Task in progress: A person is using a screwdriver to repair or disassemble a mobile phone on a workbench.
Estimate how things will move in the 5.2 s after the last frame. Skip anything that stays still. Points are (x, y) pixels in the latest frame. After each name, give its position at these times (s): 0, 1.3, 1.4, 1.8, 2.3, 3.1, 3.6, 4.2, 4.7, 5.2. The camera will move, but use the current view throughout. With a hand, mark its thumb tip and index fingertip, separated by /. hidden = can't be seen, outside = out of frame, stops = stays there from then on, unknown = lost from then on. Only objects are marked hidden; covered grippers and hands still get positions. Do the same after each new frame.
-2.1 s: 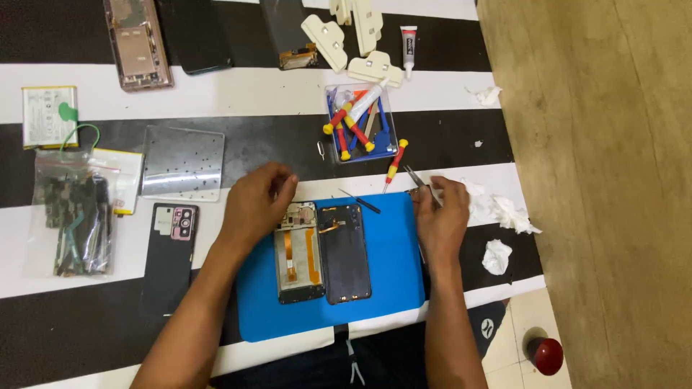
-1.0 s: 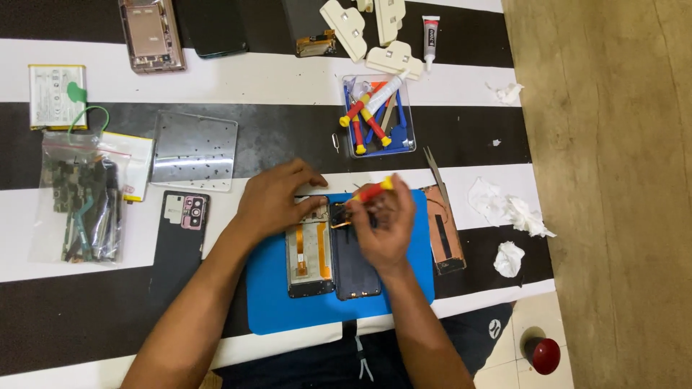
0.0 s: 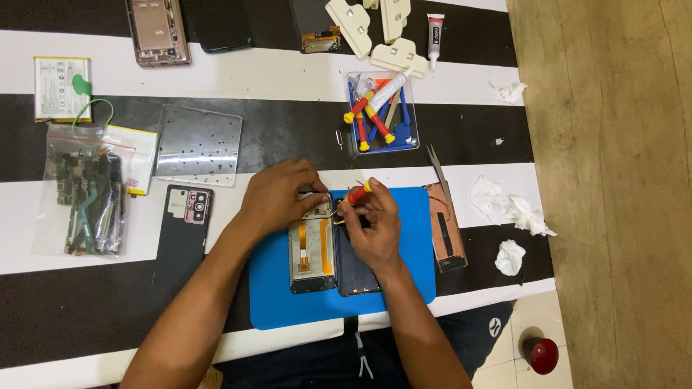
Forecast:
red and yellow screwdriver: (355, 197) (340, 209) (341, 212) (345, 210) (343, 211) (343, 214) (340, 211) (347, 207) (351, 207) (344, 210)
right hand: (350, 207)/(377, 178) (338, 214)/(346, 195) (330, 223)/(347, 198) (346, 211)/(351, 199) (341, 212)/(351, 200) (339, 221)/(358, 206) (332, 216)/(353, 205) (342, 208)/(357, 189) (347, 208)/(364, 191) (346, 214)/(353, 200)

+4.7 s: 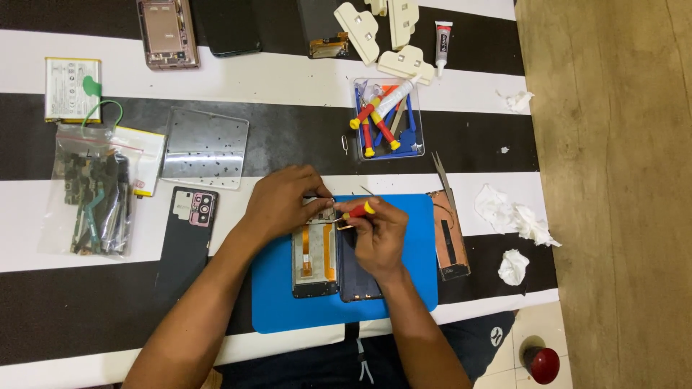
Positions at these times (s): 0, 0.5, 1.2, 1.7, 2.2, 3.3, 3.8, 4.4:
red and yellow screwdriver: (356, 213) (349, 216) (350, 214) (351, 216) (351, 214) (337, 205) (335, 209) (320, 217)
left hand: (327, 201)/(323, 198) (328, 201)/(323, 198) (326, 212)/(328, 195) (348, 199)/(356, 195) (308, 251)/(312, 190) (303, 221)/(314, 199) (303, 221)/(314, 199) (287, 201)/(306, 186)
right hand: (352, 214)/(369, 198) (350, 220)/(358, 206) (349, 218)/(362, 202) (343, 223)/(363, 202) (342, 225)/(361, 199) (329, 215)/(351, 189) (329, 218)/(352, 195) (315, 224)/(321, 210)

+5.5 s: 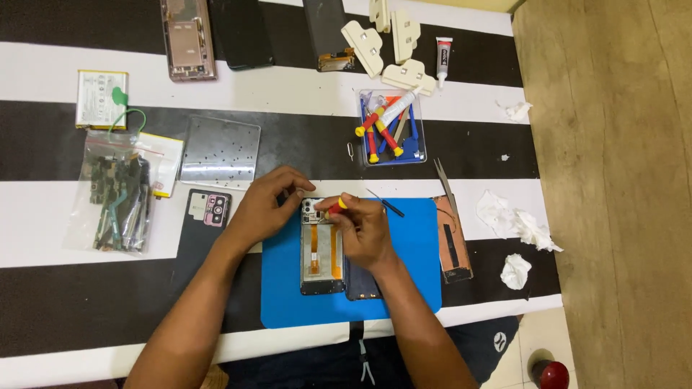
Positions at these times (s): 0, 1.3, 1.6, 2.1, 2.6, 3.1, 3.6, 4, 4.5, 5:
red and yellow screwdriver: (334, 207) (326, 215) (327, 215) (329, 217) (323, 222) (329, 220) (329, 214) (332, 214) (330, 214) (326, 215)
left hand: (300, 194)/(313, 190) (321, 217)/(331, 214) (325, 214)/(332, 216) (330, 230)/(331, 212) (338, 238)/(327, 213) (330, 233)/(329, 206) (308, 192)/(315, 190) (306, 193)/(315, 194) (326, 215)/(337, 210) (326, 216)/(331, 211)
right hand: (332, 213)/(337, 198) (316, 228)/(323, 205) (319, 223)/(325, 203) (327, 225)/(327, 204) (313, 233)/(320, 209) (317, 229)/(325, 203) (330, 218)/(329, 203) (337, 215)/(331, 207) (333, 218)/(332, 208) (322, 220)/(323, 201)

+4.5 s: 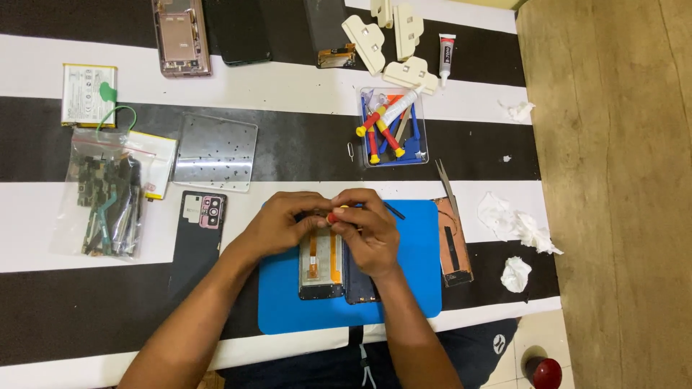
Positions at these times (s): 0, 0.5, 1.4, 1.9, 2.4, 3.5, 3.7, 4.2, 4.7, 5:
red and yellow screwdriver: (332, 217) (327, 218) (369, 216) (362, 216) (366, 215) (399, 213) (374, 198) (397, 232) (386, 211) (400, 212)
left hand: (327, 218)/(338, 212) (327, 218)/(332, 213) (318, 209)/(328, 198) (318, 211)/(329, 199) (324, 215)/(330, 206) (325, 224)/(323, 219) (326, 222)/(327, 214) (326, 224)/(328, 213) (324, 223)/(328, 203) (324, 224)/(326, 203)
right hand: (335, 221)/(334, 211) (323, 223)/(325, 204) (370, 216)/(385, 204) (364, 214)/(378, 199) (368, 213)/(383, 196) (402, 210)/(422, 186) (380, 192)/(399, 168) (398, 222)/(412, 200) (382, 208)/(378, 197) (396, 209)/(393, 197)

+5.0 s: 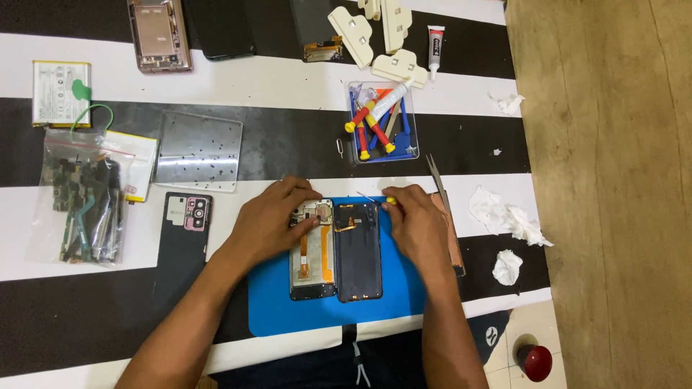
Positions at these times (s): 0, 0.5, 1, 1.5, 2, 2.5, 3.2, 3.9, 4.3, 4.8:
red and yellow screwdriver: (391, 207) (411, 222) (387, 216) (392, 218) (348, 216) (347, 219) (345, 232) (349, 227) (346, 232) (394, 213)
right hand: (387, 205)/(384, 192) (422, 200)/(425, 187) (403, 202)/(413, 196) (384, 221)/(401, 195) (356, 215)/(381, 192) (357, 215)/(369, 196) (348, 223)/(359, 214) (342, 224)/(359, 209) (337, 224)/(351, 213) (396, 201)/(415, 173)

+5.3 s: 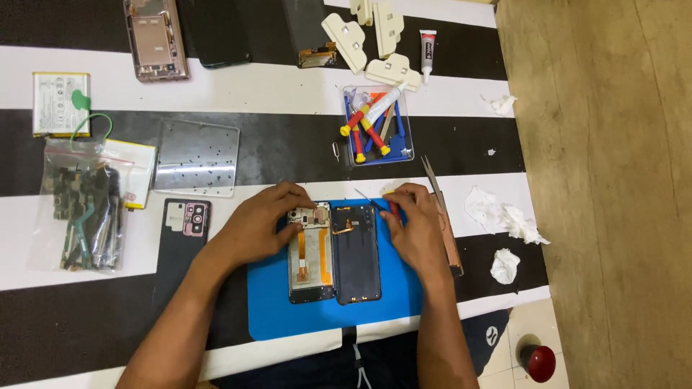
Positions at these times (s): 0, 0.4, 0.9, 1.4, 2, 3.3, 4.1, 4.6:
metal tweezers: (432, 180) (432, 180) (430, 176) (381, 203) (325, 235) (317, 227) stops
small black screwdriver: (373, 202) (378, 197) (380, 230) (380, 230) hidden hidden hidden hidden
right hand: (384, 213)/(386, 197) (390, 206)/(391, 204) (426, 198)/(427, 192) (382, 208)/(378, 202) (331, 239)/(328, 234) (333, 225)/(329, 230) stops

